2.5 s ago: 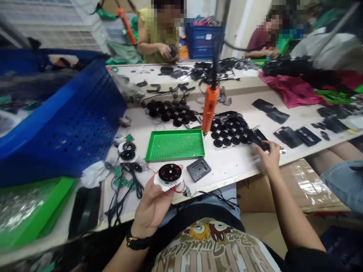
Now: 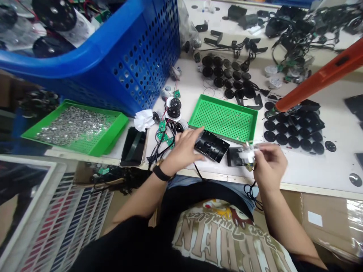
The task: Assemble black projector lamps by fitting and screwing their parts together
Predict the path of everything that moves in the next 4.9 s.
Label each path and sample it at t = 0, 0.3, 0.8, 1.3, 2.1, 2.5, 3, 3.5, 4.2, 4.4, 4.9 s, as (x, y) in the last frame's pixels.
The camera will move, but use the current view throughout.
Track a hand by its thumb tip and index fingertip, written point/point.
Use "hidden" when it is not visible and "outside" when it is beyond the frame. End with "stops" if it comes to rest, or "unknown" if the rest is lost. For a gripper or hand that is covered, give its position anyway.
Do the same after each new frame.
white motor module with black disc and wires: (248, 155) (219, 147) (231, 158) (291, 164) (229, 156) (224, 153) (222, 150) stops
black lamp housing half with lens: (212, 146) (211, 146) (207, 147) (217, 152) (224, 154) stops
left hand: (208, 160)/(206, 130) (208, 158)/(209, 133) (198, 133)/(211, 133) (211, 133)/(226, 135) (217, 136)/(231, 133) (214, 137)/(227, 133) (211, 136)/(226, 135) (211, 135)/(225, 135) (214, 135)/(226, 138) (215, 136)/(225, 138) (217, 138)/(225, 140)
right hand: (252, 148)/(255, 151) (227, 143)/(230, 144) (239, 155)/(242, 156) (312, 163)/(323, 167) (241, 157)/(240, 156) (236, 152)/(234, 152) (232, 146)/(230, 147) (229, 143)/(227, 146) stops

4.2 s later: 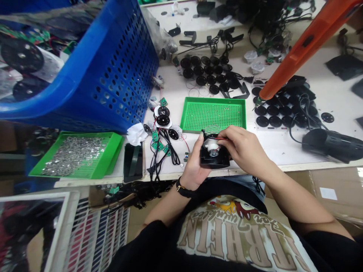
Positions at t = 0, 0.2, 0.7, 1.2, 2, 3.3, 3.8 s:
left hand: (203, 133)/(215, 133) (205, 135)/(215, 134) (208, 136)/(215, 136) (207, 137)/(215, 138) (217, 147)/(215, 133) (202, 133)/(214, 129) (199, 136)/(208, 129)
right hand: (220, 139)/(218, 142) (220, 139)/(218, 142) (220, 139)/(217, 141) (220, 140)/(218, 142) (222, 153)/(226, 143) (223, 143)/(211, 140) (237, 147)/(230, 139)

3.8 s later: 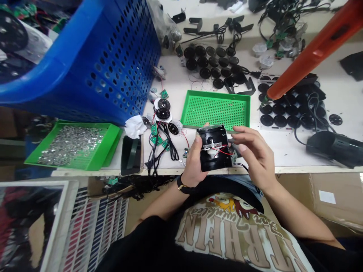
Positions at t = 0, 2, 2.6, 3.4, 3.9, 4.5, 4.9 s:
white motor module with black disc and wires: (213, 150) (219, 154) (221, 157) (216, 154) (217, 153) (214, 155) (215, 157)
black lamp housing half with lens: (215, 147) (220, 154) (221, 154) (218, 152) stops
right hand: (239, 146)/(232, 137) (231, 150)/(228, 156) (232, 150)/(228, 156) (235, 152)/(236, 142) (232, 151)/(225, 155) (230, 159)/(233, 141) (229, 150)/(221, 136)

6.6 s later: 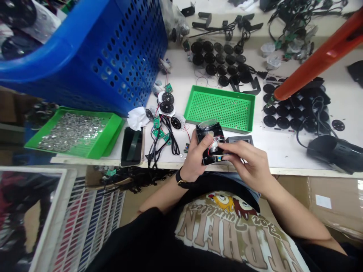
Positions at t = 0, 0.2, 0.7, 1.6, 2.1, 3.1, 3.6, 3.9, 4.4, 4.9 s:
white motor module with black disc and wires: (214, 144) (212, 145) (211, 144) (214, 146) (211, 143) (213, 151) (208, 142) stops
black lamp housing half with lens: (212, 143) hidden hidden (214, 145) (211, 141) (206, 145) (205, 139) (206, 140) stops
right hand: (229, 159)/(219, 155) (220, 154)/(218, 160) (216, 152)/(217, 157) (220, 158)/(218, 162) (233, 168)/(238, 153) (226, 153)/(222, 153) (224, 154)/(218, 152) (225, 154)/(219, 154) (226, 155)/(221, 158) (224, 162)/(216, 157)

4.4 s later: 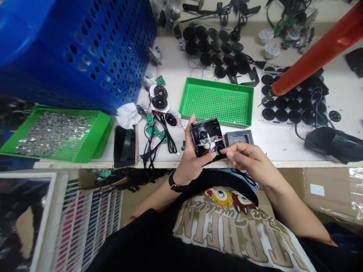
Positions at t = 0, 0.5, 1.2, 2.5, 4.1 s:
white motor module with black disc and wires: (208, 141) (208, 140) (215, 133) (199, 138) (214, 135)
black lamp housing half with lens: (208, 138) (206, 138) (213, 134) (199, 137) (213, 132)
black vented housing cover half: hidden outside outside outside (274, 119)
left hand: (220, 154)/(193, 115) (219, 147)/(194, 117) (227, 141)/(208, 124) (210, 146)/(192, 121) (191, 126)/(196, 113)
right hand: (225, 152)/(220, 155) (224, 159)/(215, 154) (231, 150)/(225, 144) unknown

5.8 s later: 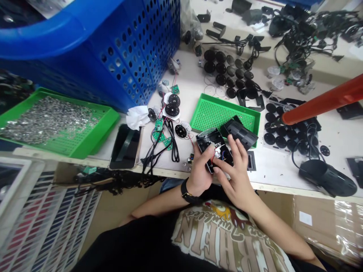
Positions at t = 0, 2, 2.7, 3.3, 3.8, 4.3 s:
black lamp housing half with lens: (214, 149) (214, 153) (214, 149) (218, 155) (235, 183) (223, 174)
black vented housing cover half: (239, 133) (228, 151) (217, 145) (218, 153) (234, 178) (223, 171)
left hand: (211, 143)/(206, 131) (208, 153)/(201, 135) (215, 143)/(215, 137) (220, 154)/(220, 149) (240, 188)/(231, 160) (231, 172)/(220, 157)
right hand: (217, 171)/(207, 158) (214, 168)/(235, 146) (240, 163)/(241, 143) (241, 164)/(237, 144) (240, 177)/(233, 158) unknown

